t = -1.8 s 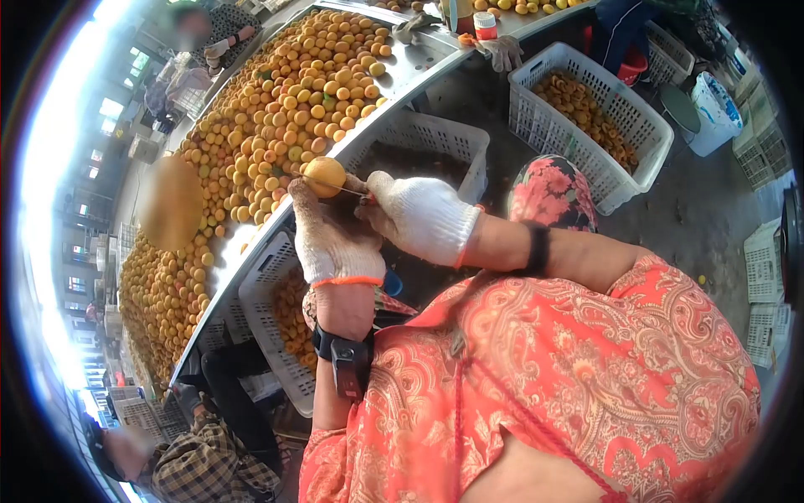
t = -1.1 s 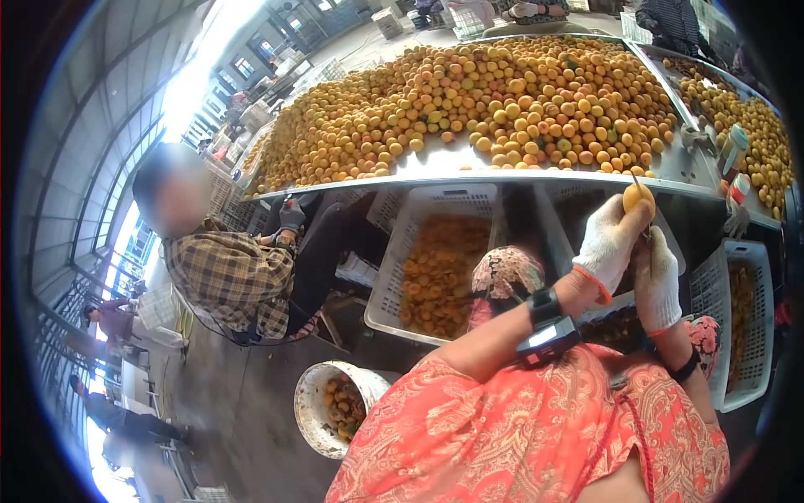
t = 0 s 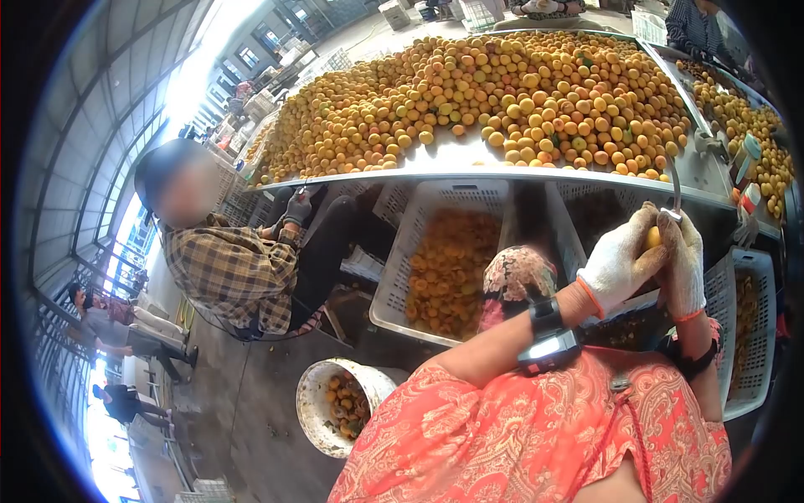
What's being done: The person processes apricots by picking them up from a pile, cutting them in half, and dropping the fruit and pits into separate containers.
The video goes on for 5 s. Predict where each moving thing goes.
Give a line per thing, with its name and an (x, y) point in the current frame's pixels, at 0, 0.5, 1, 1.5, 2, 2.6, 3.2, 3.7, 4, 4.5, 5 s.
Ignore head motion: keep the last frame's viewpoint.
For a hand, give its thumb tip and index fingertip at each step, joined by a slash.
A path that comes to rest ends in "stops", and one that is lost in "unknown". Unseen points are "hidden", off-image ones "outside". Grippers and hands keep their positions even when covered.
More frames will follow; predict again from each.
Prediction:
red-handled curved pitting knife: (675, 211) (657, 204) (647, 211) (627, 228) (622, 246) (620, 209) (618, 229) (614, 245) (616, 265) (670, 222) (674, 238)
yellow-orange apricot: (655, 238) hidden hidden hidden hidden hidden hidden hidden hidden (641, 284) (651, 284)
left hand: (661, 251)/(655, 209) (638, 228)/(641, 208) (616, 227)/(630, 228) (609, 225)/(637, 236) (611, 229)/(628, 270) (602, 225)/(609, 228) (607, 222)/(628, 244) (602, 237)/(631, 260) (608, 280)/(623, 289) (645, 259)/(655, 260) (666, 276)/(664, 252)
right hand: (665, 215)/(654, 209) (648, 208)/(641, 217) (640, 215)/(640, 224) (619, 236)/(629, 242) (618, 252)/(630, 254) (613, 214)/(606, 216) (615, 235)/(623, 233) (615, 250)/(625, 247) (616, 274)/(626, 265) (663, 222)/(655, 223) (668, 241)/(666, 245)

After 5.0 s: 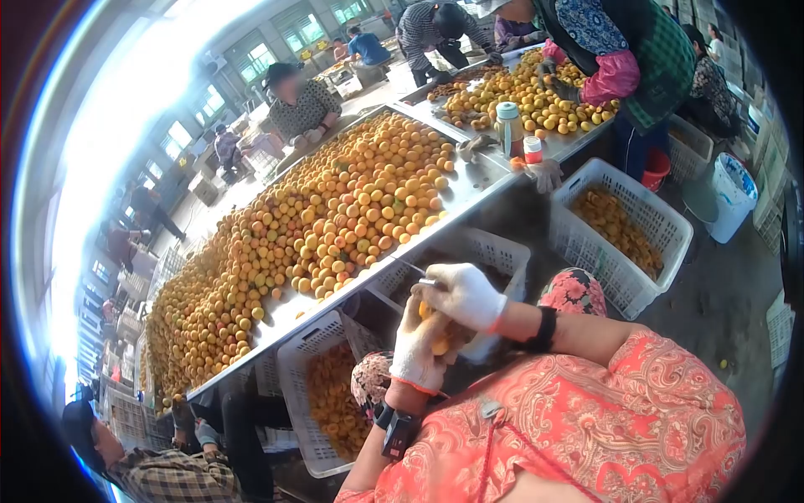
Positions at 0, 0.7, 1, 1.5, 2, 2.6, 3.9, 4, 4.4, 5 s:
red-handled curved pitting knife: (427, 280) (458, 230) (454, 232) (444, 233) (477, 209) (457, 224) (451, 226) (456, 225) (450, 304) (459, 286)
yellow-orange apricot: (433, 327) (421, 326) (430, 326) (437, 323) (443, 320) (436, 313) (442, 321) (444, 318) (451, 330) (451, 319)
left hand: (438, 313)/(431, 295) (423, 319)/(417, 297) (436, 322)/(425, 294) (451, 320)/(441, 307) (449, 324)/(442, 304) (449, 319)/(440, 297) (454, 322)/(454, 302) (451, 319)/(452, 298) (458, 325)/(453, 301) (461, 318)/(452, 296)
right hand: (420, 290)/(428, 290) (424, 229)/(433, 262) (417, 231)/(426, 262) (414, 244)/(428, 280) (443, 213)/(453, 260) (431, 220)/(450, 260) (429, 227)/(450, 262) (430, 227)/(450, 266) (442, 223)/(451, 256) (457, 206)/(464, 233)

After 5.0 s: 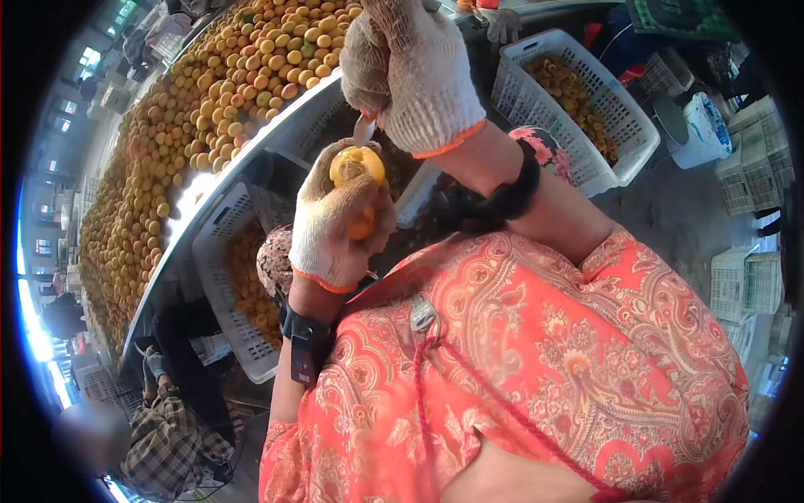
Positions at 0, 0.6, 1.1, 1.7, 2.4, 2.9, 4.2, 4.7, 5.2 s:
red-handled curved pitting knife: (366, 123) (366, 137) (343, 95) (327, 168) (345, 188) (361, 130) (404, 150) (397, 153) (381, 156)
yellow-orange apricot: (358, 180) (365, 189) (329, 183) (351, 223) (357, 223) (350, 194) hidden hidden hidden
left hand: (372, 178)/(361, 145) (374, 196)/(377, 143) (318, 166)/(333, 143) (313, 162)/(342, 164) (324, 158)/(349, 169) (318, 159)/(344, 159) (161, 270)/(161, 268) (199, 167)/(197, 160) (202, 165)/(194, 155)
right hand: outside/(377, 36) (375, 10)/(400, 64) (329, 153)/(319, 120) (349, 197)/(332, 166) (340, 200)/(337, 181) (338, 139)/(353, 120) (410, 166)/(417, 157) (405, 163)/(408, 153) (384, 165)/(391, 157)

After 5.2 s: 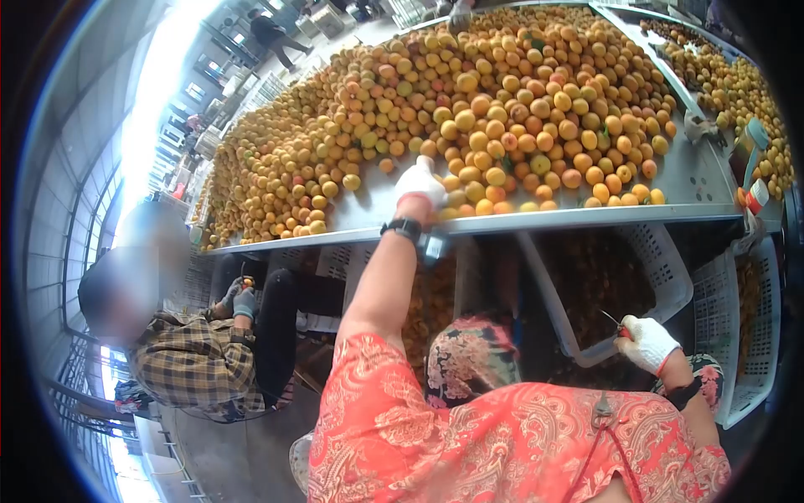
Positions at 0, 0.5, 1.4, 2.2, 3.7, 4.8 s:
red-handled curved pitting knife: (621, 328) (607, 328) (597, 460) (610, 458) (606, 424) (660, 442)
yellow-orange apricot: hidden (462, 306) (516, 460) (573, 458) (593, 399) (599, 394)
left hand: (434, 183)/(428, 163) (477, 330)/(474, 280) (526, 482)/(532, 431) (581, 478)/(587, 442) (593, 408)/(604, 377) (588, 390)/(608, 379)
right hand: (619, 341)/(626, 334) (602, 344)/(607, 336) (590, 481)/(591, 461) (595, 470)/(601, 462) (594, 442)/(601, 426) (641, 453)/(656, 449)

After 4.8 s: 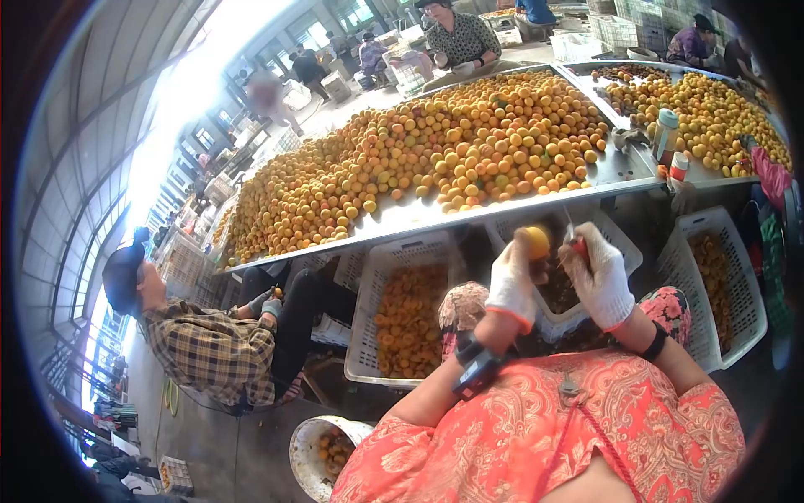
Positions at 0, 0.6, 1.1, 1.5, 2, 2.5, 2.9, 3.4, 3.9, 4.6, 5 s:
red-handled curved pitting knife: (573, 236) (530, 217) (486, 226) (462, 254) (466, 283) (481, 241) (456, 273) (494, 232) (506, 227) (517, 227) (519, 237)
yellow-orange apricot: (533, 243) hidden hidden hidden hidden hidden hidden (490, 291) (483, 278) (496, 263) (493, 275)
left hand: (519, 230)/(537, 238) (507, 249)/(524, 233) (480, 261)/(491, 264) (443, 266)/(477, 256) (455, 279)/(489, 274) (462, 262)/(490, 248) (450, 273)/(474, 260) (459, 267)/(490, 286) (484, 268)/(493, 266) (473, 267)/(482, 268) (499, 285)/(503, 283)
right hand: (567, 250)/(575, 244) (518, 231)/(517, 226) (480, 238)/(476, 232) (457, 266)/(456, 248) (473, 293)/(474, 288) (471, 251)/(472, 239) (458, 281)/(463, 277) (485, 253)/(480, 255) (498, 241)/(494, 245) (503, 243)/(497, 235) (507, 254)/(500, 252)

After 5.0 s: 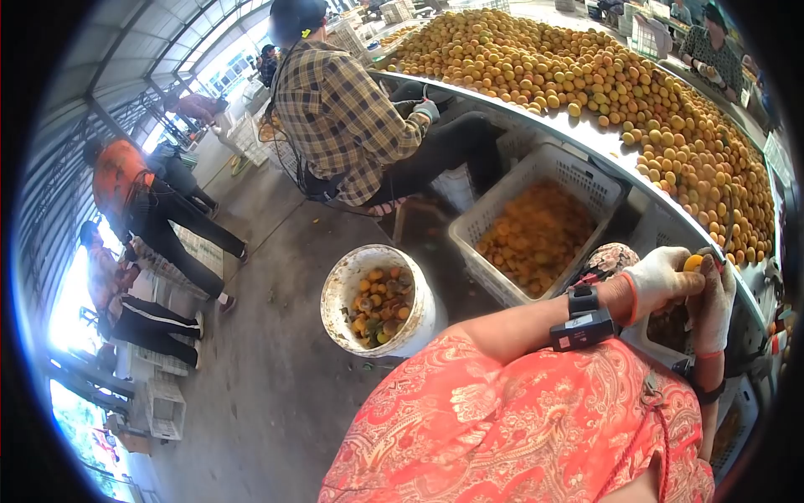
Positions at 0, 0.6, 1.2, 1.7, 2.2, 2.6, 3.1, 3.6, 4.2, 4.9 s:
red-handled curved pitting knife: (724, 258) (713, 260) (709, 275) (701, 312) (728, 304) (724, 309) (733, 275) (718, 282) (721, 315) (732, 322)
yellow-orange apricot: (693, 265) (681, 276) (678, 285) (686, 321) (705, 322) (623, 207) (711, 252) (686, 254) hidden hidden
left hand: (704, 279)/(699, 279) (689, 248)/(696, 267) (683, 263)/(684, 271) (698, 289)/(697, 302) (721, 297)/(712, 317) (619, 193)/(612, 185) (720, 226)/(726, 224) (693, 246)/(696, 248) (721, 195)/(721, 195) (722, 228)/(729, 222)
right hand: (710, 260)/(702, 252) (699, 262)/(692, 247) (694, 283)/(693, 261) (699, 323)/(707, 313) (721, 307)/(725, 312) (717, 314)/(724, 313) (726, 285)/(723, 285) (712, 294)/(714, 292) (717, 318)/(713, 322) (729, 324)/(723, 330)

